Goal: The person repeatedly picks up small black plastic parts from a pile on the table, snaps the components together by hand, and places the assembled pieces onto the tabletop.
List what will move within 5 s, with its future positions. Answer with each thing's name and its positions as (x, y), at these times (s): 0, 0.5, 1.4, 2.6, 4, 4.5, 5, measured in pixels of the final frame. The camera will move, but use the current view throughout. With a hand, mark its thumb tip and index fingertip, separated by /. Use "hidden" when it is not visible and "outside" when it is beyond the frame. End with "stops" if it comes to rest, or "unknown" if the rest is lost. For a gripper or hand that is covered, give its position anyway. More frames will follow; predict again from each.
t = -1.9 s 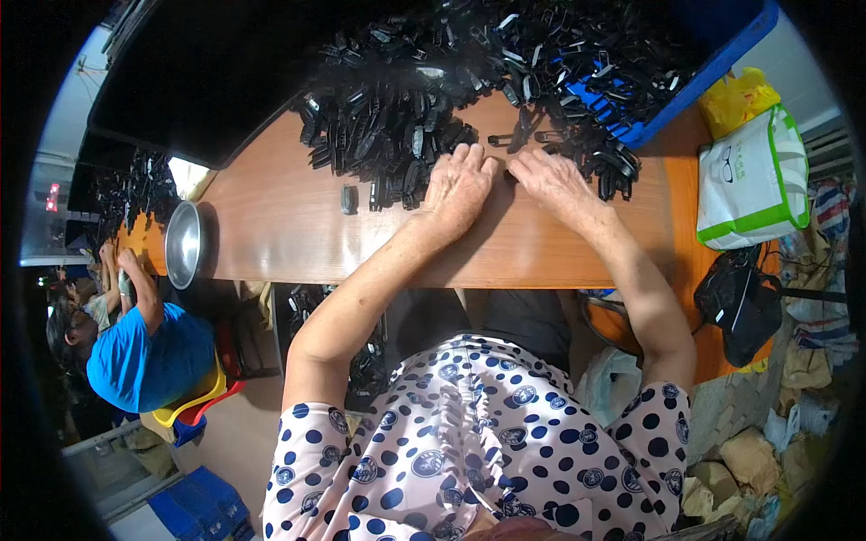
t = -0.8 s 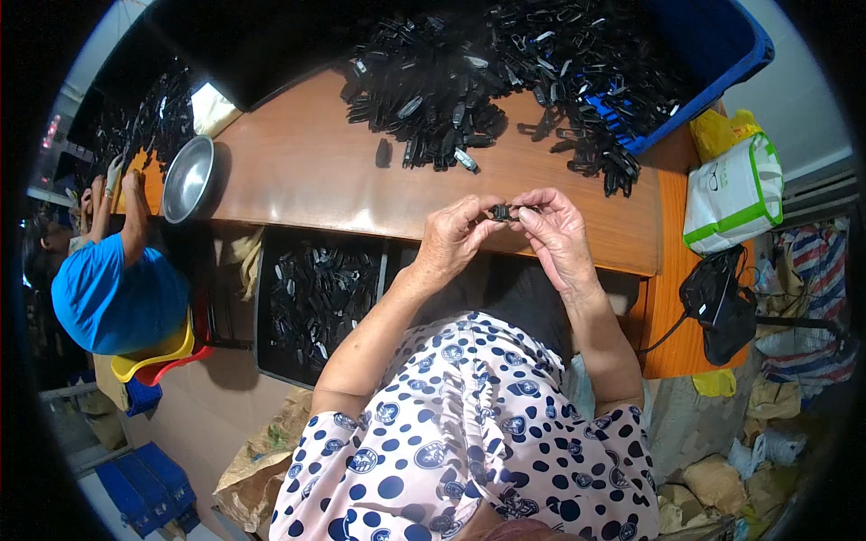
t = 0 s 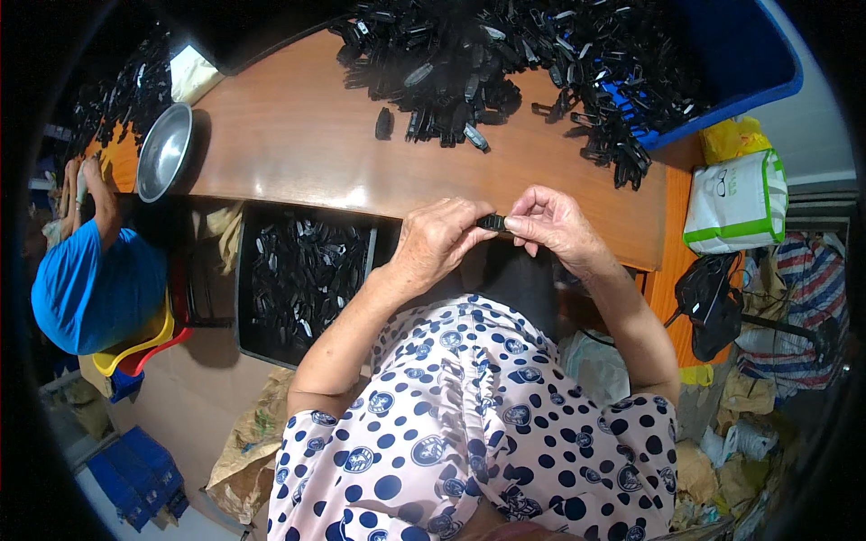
black plastic clip body: (490, 222) (495, 235) (414, 127) (414, 127) (414, 127) hidden hidden
black plastic clip body: (476, 137) (476, 137) (485, 143) (497, 187) (354, 172) (282, 152) (282, 152)
black plastic clip body: hidden hidden hidden hidden hidden (393, 129) (445, 161)
black plastic clip lever: hidden hidden hidden hidden hidden (567, 78) (501, 143)
left hand: (487, 232)/(486, 211) (494, 242)/(492, 222) (482, 149)/(480, 145) (495, 201)/(495, 179) (362, 174)/(353, 164) (390, 130)/(382, 116) (449, 177)/(447, 153)
right hand: (510, 223)/(512, 217) (507, 235)/(505, 232) (577, 140)/(576, 125) (522, 191)/(519, 180) (543, 128)/(546, 108) (563, 85)/(566, 75) (513, 142)/(504, 117)

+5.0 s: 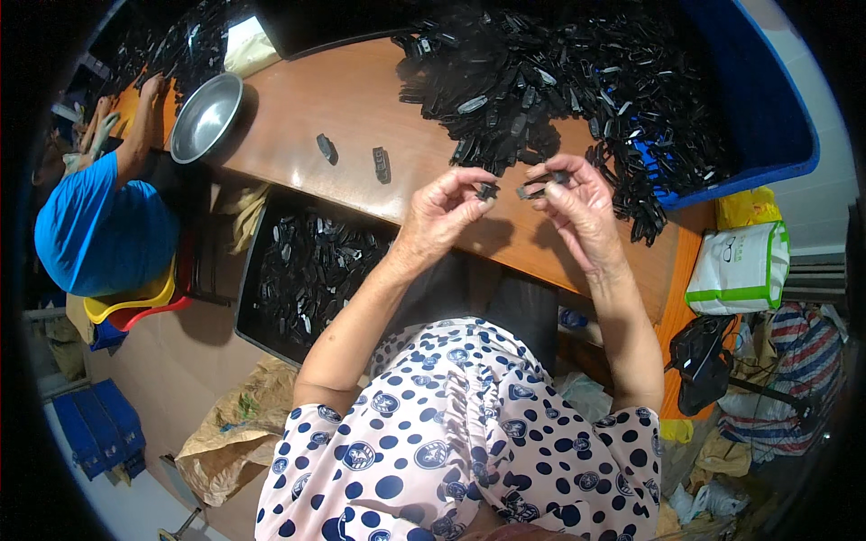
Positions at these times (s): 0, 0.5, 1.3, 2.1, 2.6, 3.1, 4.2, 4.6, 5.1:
black plastic clip body: (484, 191) (492, 206) (505, 243) (482, 219) (365, 169) stops
black plastic clip lever: (541, 184) (530, 202) hidden hidden hidden hidden hidden hidden hidden
black plastic clip body: hidden hidden hidden hidden hidden (491, 157) (529, 222) (525, 228) (531, 240)
black plastic clip lever: hidden hidden hidden hidden (585, 155) (588, 173) (578, 220) (555, 235) hidden
left hand: (488, 206)/(489, 183) (491, 218)/(491, 197) (501, 250)/(502, 230) (501, 211)/(508, 211) (463, 160)/(458, 141) (491, 167)/(489, 156) (528, 236)/(533, 210) (522, 239)/(532, 221) (522, 249)/(531, 229)
right hand: (553, 185)/(548, 160) (536, 211)/(541, 190) (522, 241)/(527, 239) (503, 222)/(484, 231) (584, 159)/(598, 153) (597, 194)/(593, 167) (577, 214)/(585, 186) (564, 236)/(556, 226) (549, 245)/(547, 236)

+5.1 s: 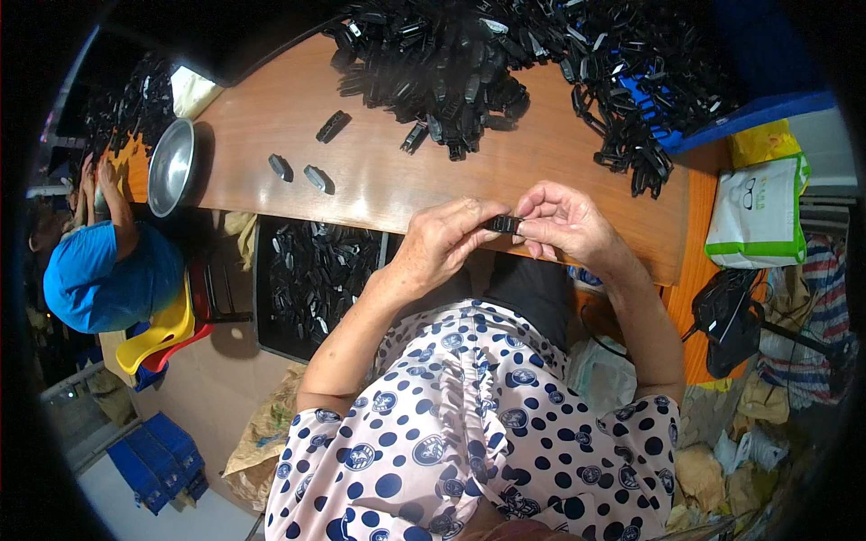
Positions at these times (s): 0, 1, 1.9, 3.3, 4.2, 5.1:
black plastic clip body: (501, 223) (473, 207) hidden hidden hidden (322, 132)
black plastic clip body: (414, 137) (414, 137) (413, 156) (485, 234) hidden (312, 174)
black plastic clip lever: hidden (614, 147) (559, 170) hidden hidden hidden
left hand: (493, 235)/(499, 210) (488, 201)/(499, 191) (429, 170)/(420, 148) (484, 245)/(485, 224) (353, 136)/(344, 128) (429, 226)/(428, 206)
right hand: (522, 226)/(520, 214) (498, 201)/(469, 214) (559, 173)/(560, 160) (498, 231)/(500, 232) (576, 140)/(577, 113) (575, 144)/(583, 141)

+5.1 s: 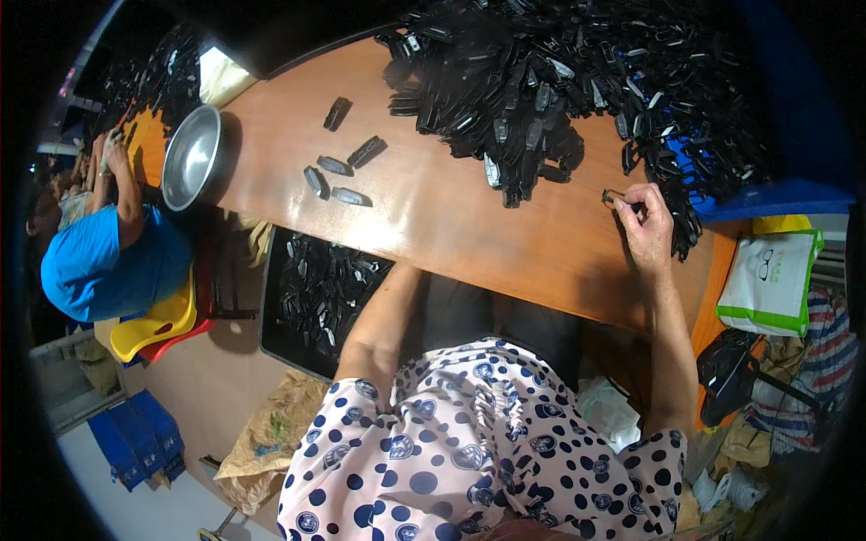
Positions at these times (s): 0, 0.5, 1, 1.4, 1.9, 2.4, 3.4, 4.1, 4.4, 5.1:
black plastic clip body: hidden hidden hidden (476, 184) (536, 265) (549, 280) (579, 260) hidden hidden hidden
black plastic clip lever: (616, 199) (598, 208) (581, 222) (572, 241) (563, 275) hidden hidden hidden hidden hidden
black plastic clip body: hidden hidden hidden hidden hidden hidden hidden hidden (560, 203) (560, 276)
black plastic clip lever: hidden hidden hidden hidden hidden hidden hidden (652, 204) (623, 209) (581, 285)
left hand: (457, 255)/(458, 235) (461, 281)/(465, 259) (464, 151)/(459, 136) (480, 200)/(483, 181) (535, 275)/(542, 257) (541, 289)/(550, 269) (590, 268)/(595, 262) (538, 178)/(549, 173) (564, 207)/(567, 191) (551, 286)/(565, 266)
right hand: (622, 203)/(630, 202) (599, 212)/(599, 202) (575, 227)/(577, 217) (574, 243)/(572, 233) (572, 278)/(566, 263) (568, 287)/(569, 276) (591, 270)/(559, 272) (660, 210)/(661, 203) (628, 214)/(625, 200) (590, 288)/(584, 274)

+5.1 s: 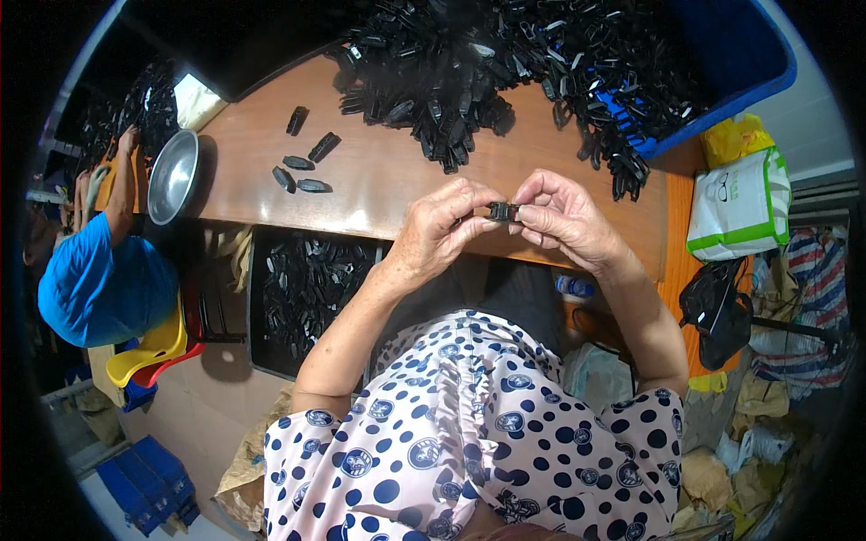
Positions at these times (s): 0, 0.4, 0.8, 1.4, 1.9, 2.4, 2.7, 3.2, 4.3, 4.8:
black plastic clip body: (497, 211) (498, 232) (500, 228) (410, 184) (342, 154) stops
black plastic clip body: hidden hidden hidden hidden hidden (461, 186) (472, 199) (484, 211) (496, 210) hidden
black plastic clip lever: hidden hidden hidden hidden (599, 143) (544, 177) (498, 202) (504, 211) hidden hidden
left hand: (491, 222)/(498, 199) (495, 238)/(494, 221) (500, 223)/(505, 210) (376, 172)/(368, 159) (430, 149)/(444, 135) (480, 199)/(474, 173) (483, 213)/(476, 188) (485, 227)/(481, 206) (505, 210)/(511, 212) (442, 169)/(451, 160)
right hand: (524, 211)/(518, 203) (516, 228)/(516, 229) (524, 211)/(481, 231) (583, 176)/(592, 152) (606, 150)/(608, 139) (558, 177)/(547, 163) (517, 203)/(507, 189) (517, 209)/(507, 199) (507, 220)/(490, 231) (599, 143)/(589, 130)

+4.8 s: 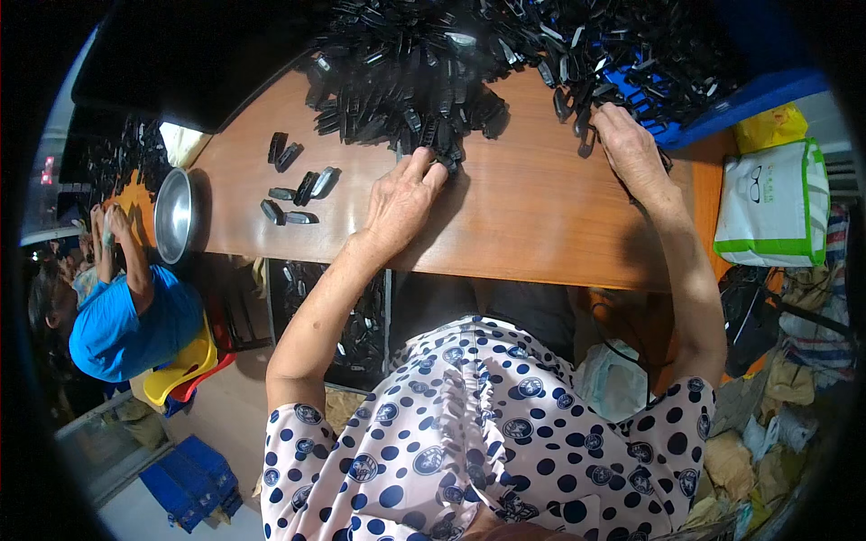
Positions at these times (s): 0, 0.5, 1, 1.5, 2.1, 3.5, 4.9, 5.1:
black plastic clip body: hidden (458, 229) (462, 262) (479, 270) (451, 238) (331, 210) stops
black plastic clip body: hidden hidden hidden hidden hidden (440, 232) (484, 266) (487, 251)
left hand: (429, 184)/(438, 173) (461, 246)/(454, 221) (464, 273)/(455, 252) (479, 284)/(471, 266) (450, 245)/(464, 240) (445, 247)/(445, 213) (478, 272)/(474, 250) (484, 260)/(483, 242)
right hand: (610, 134)/(597, 118) (503, 231)/(501, 216) (483, 258)/(485, 245) (491, 270)/(487, 264) (458, 251)/(447, 274) (492, 238)/(494, 221) (500, 257)/(501, 260) (500, 241)/(492, 252)

